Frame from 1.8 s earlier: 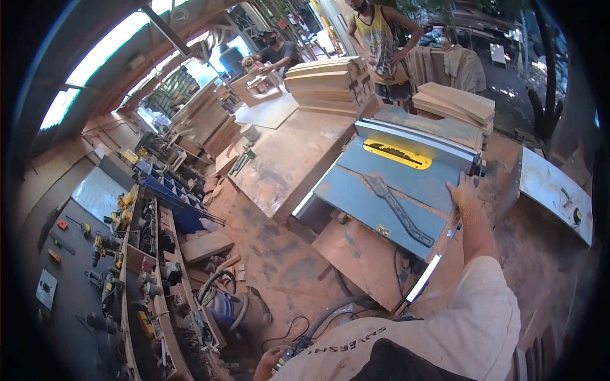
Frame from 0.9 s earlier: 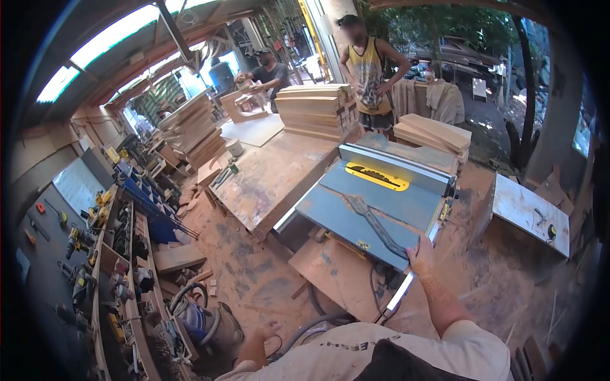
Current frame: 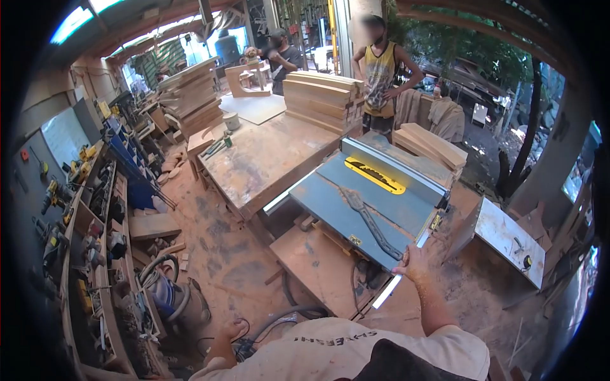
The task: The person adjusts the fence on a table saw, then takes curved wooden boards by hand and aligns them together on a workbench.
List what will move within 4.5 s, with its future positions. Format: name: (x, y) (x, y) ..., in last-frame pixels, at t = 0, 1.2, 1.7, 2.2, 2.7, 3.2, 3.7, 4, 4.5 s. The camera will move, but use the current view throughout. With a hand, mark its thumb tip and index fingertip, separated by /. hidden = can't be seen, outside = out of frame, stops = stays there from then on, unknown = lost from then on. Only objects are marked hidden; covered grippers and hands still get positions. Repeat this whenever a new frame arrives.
right hand: (395, 270)/(411, 246) (404, 261)/(405, 252) (404, 261)/(405, 254) (414, 251)/(414, 252) (429, 240)/(427, 238) (433, 228)/(430, 228) (438, 230)/(433, 229) (443, 229)/(436, 230) (430, 228)/(428, 224)

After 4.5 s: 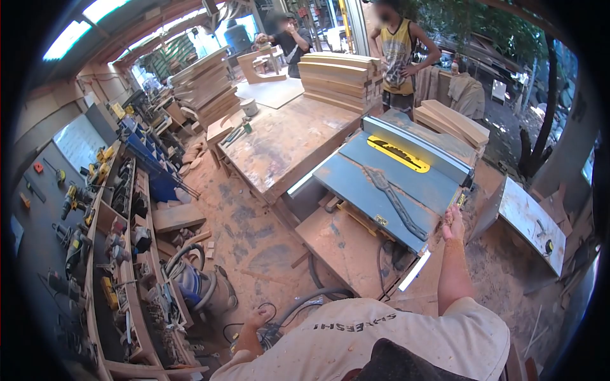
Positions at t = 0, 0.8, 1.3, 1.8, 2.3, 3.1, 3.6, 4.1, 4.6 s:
right hand: (455, 207)/(454, 204) (470, 213)/(462, 220) (468, 213)/(461, 221) (472, 213)/(465, 222) (473, 215)/(466, 223) (474, 223)/(469, 228) (480, 229)/(472, 233) (479, 231)/(471, 234) (476, 225)/(469, 227)

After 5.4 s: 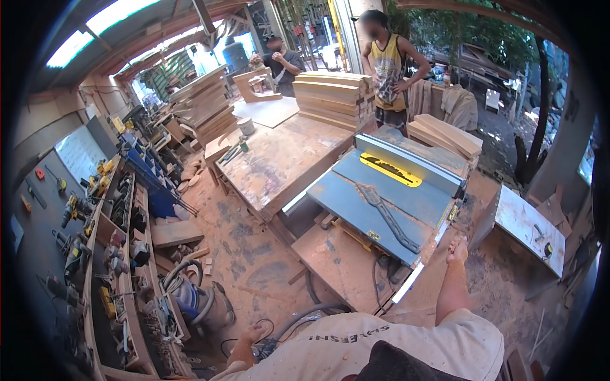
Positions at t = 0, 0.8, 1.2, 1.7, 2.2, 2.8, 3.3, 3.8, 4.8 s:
right hand: (465, 238)/(460, 236) (464, 241)/(464, 237) (461, 240)/(459, 243) (462, 241)/(459, 239) (468, 244)/(467, 241) (467, 243)/(463, 244) (465, 235)/(459, 235) (461, 274)/(470, 270) (467, 326)/(476, 324)

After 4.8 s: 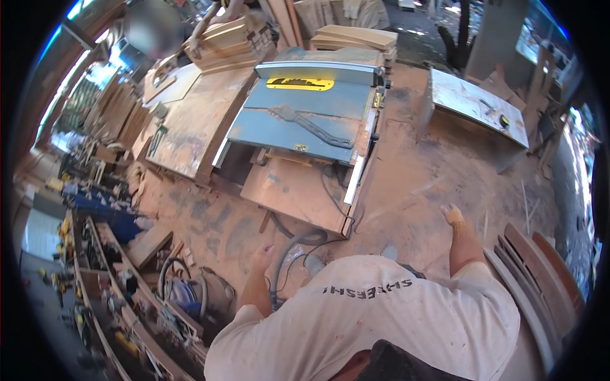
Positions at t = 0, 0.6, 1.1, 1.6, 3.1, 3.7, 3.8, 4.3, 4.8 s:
black plastic push stick: (312, 127) (312, 127) (305, 135) (353, 132) (438, 125) (439, 126) (439, 127) (425, 127) (423, 133)
left hand: (273, 247)/(270, 245) (324, 149)/(318, 135) (330, 140)/(320, 129) (380, 138)/(371, 128) (332, 106)/(308, 103) (258, 99)/(241, 101) (248, 99)/(233, 102) (307, 126)/(295, 117) (249, 105)/(240, 101)
right hand: (441, 207)/(451, 204) (433, 198)/(435, 197) (451, 179)/(451, 181) (406, 133)/(404, 111) (458, 118)/(454, 121) (460, 118)/(458, 123) (455, 118)/(455, 124) (439, 117)/(439, 122) (437, 121)/(437, 126)

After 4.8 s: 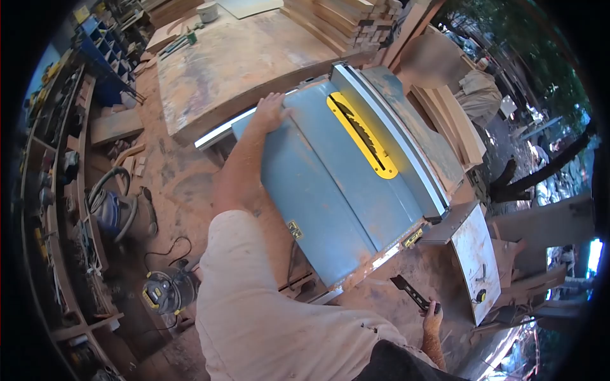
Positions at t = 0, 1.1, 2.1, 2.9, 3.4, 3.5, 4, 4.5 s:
black plastic push stick: (415, 294) (421, 290) (428, 314) (419, 362) (407, 340) (401, 341) (429, 351) (452, 339)
left hand: (288, 109)/(282, 93) (298, 97)/(302, 91) (303, 261)/(300, 251) (359, 294)/(371, 280) (224, 333)/(217, 328) (232, 341)/(225, 333) (261, 313)/(250, 301) (328, 305)/(318, 290)
right hand: (435, 302)/(430, 299) (438, 301)/(435, 300) (439, 310)/(434, 308) (431, 356)/(427, 354) (423, 333)/(419, 328) (421, 334)/(417, 328) (461, 350)/(453, 343) (458, 334)/(453, 330)

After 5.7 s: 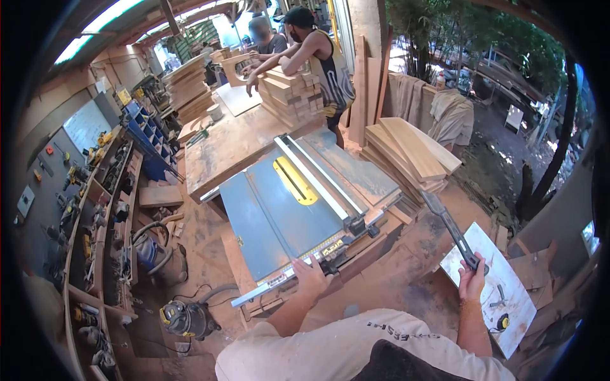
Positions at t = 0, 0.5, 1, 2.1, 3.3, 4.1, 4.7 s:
black plastic push stick: (455, 231) (372, 193) (363, 190) stops
left hand: (331, 275)/(309, 256) (337, 270)/(314, 254) (352, 259)/(331, 249) (418, 207)/(413, 195) (448, 196)/(446, 182) (453, 190)/(448, 173) (472, 184)/(466, 169)
right hand: (484, 260)/(476, 253) (404, 207)/(396, 204) (408, 205)/(398, 203) (450, 224)/(449, 222) (414, 216)/(408, 214) (416, 209)/(409, 207) (411, 209)/(405, 207)

